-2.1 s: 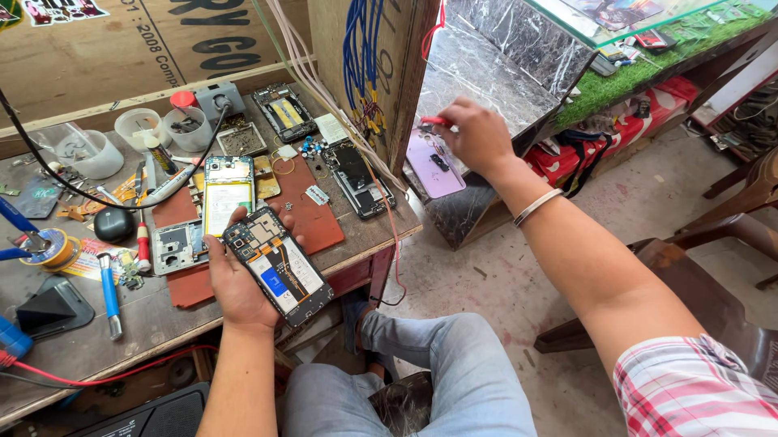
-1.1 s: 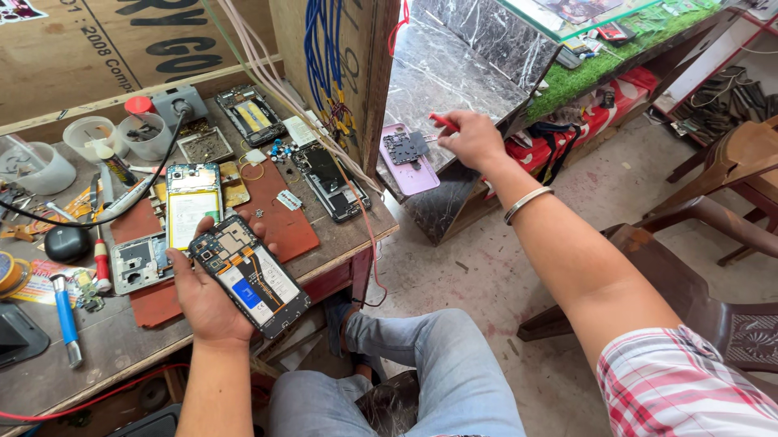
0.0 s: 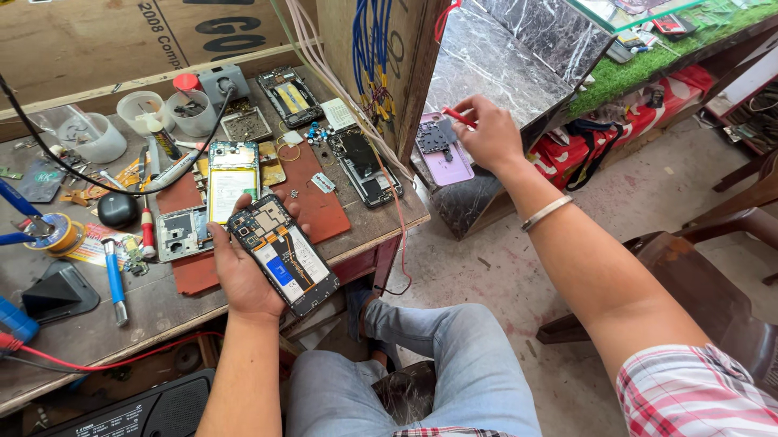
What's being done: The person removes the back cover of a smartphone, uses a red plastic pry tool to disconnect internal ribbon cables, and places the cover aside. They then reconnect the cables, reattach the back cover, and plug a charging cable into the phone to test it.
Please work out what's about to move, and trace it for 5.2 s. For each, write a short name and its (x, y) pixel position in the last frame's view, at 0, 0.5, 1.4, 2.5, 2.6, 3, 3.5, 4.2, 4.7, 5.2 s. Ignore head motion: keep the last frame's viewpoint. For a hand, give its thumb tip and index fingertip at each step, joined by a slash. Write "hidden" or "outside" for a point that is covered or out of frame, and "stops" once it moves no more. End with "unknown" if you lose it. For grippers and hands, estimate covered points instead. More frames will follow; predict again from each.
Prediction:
black smartphone with open back: (283, 255) (283, 255) (287, 256) (295, 267) (296, 268) (289, 260) (290, 259) (291, 258) (285, 246) (314, 235)
red pry tool: (458, 118) (456, 165) (384, 218) (298, 231) (300, 233) (302, 266) (287, 269) (349, 181) (347, 196) (347, 196)
black inner cover plate: (435, 136) (437, 108) stops
left hand: (205, 225)/(249, 195) (206, 225)/(250, 195) (229, 220)/(262, 193) (256, 222)/(282, 198) (253, 223)/(279, 198) (243, 222)/(271, 196) (248, 218)/(275, 194) (239, 223)/(264, 194) (237, 226)/(255, 194) (282, 235)/(256, 192)
right hand: (454, 125)/(458, 110) (443, 179)/(446, 167) (369, 238)/(367, 228) (289, 254)/(298, 238) (286, 253)/(294, 238) (311, 265)/(281, 238) (301, 265)/(281, 243) (352, 191)/(352, 179) (298, 304)/(304, 263) (347, 256)/(336, 225)

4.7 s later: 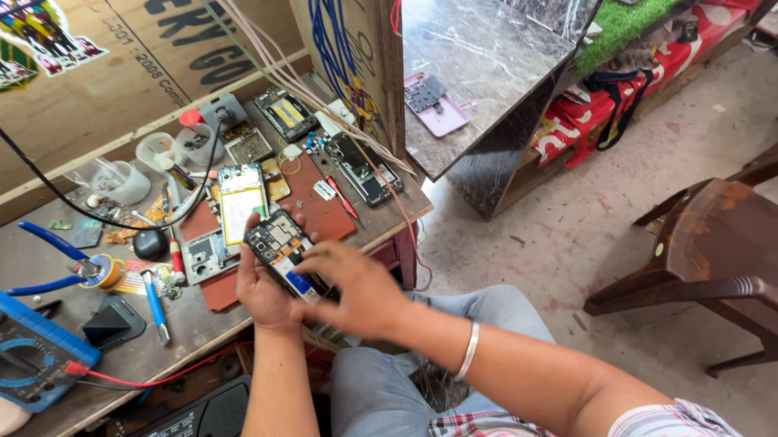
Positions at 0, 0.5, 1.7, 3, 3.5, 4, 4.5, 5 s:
black smartphone with open back: (289, 257) (312, 244) (315, 241) (318, 260) (315, 261) (312, 262) (309, 263) (303, 263)
pink charging cable: (411, 237) (411, 237) (447, 219) (394, 226) stops
left hand: (242, 245)/(255, 213) (283, 248)/(256, 211) (290, 241)/(261, 214) (283, 260)/(277, 244) (279, 263)/(265, 240) (276, 265)/(255, 242) (272, 267)/(250, 245) (268, 269)/(234, 250)
right hand: (301, 311)/(302, 272) (345, 259)/(329, 231) (492, 251)/(484, 231) (388, 286)/(372, 273) (386, 281)/(369, 270) (384, 280)/(367, 271) stops

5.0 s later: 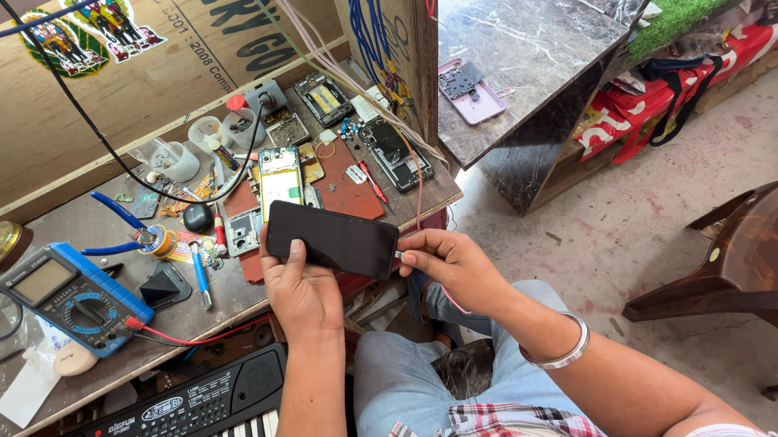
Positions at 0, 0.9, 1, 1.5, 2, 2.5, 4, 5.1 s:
black smartphone with open back: (332, 240) (334, 244) (333, 244) (333, 244) (332, 274) (359, 263) (384, 176) (376, 186)
pink charging cable: (419, 209) (421, 207) (420, 207) (421, 206) (421, 222) (440, 334) (417, 281) (419, 280)
left hand: (299, 244)/(269, 225) (302, 246)/(276, 227) (302, 246)/(276, 225) (301, 246)/(270, 227) (301, 274)/(270, 255) (336, 242)/(316, 215) (388, 155)/(373, 137) (324, 279)/(315, 273)
right hand: (407, 256)/(395, 250) (405, 261)/(392, 251) (406, 261)/(391, 252) (407, 262)/(397, 250) (401, 295)/(401, 279) (390, 289)/(386, 258) (450, 299)/(441, 282) (446, 213)/(439, 207)

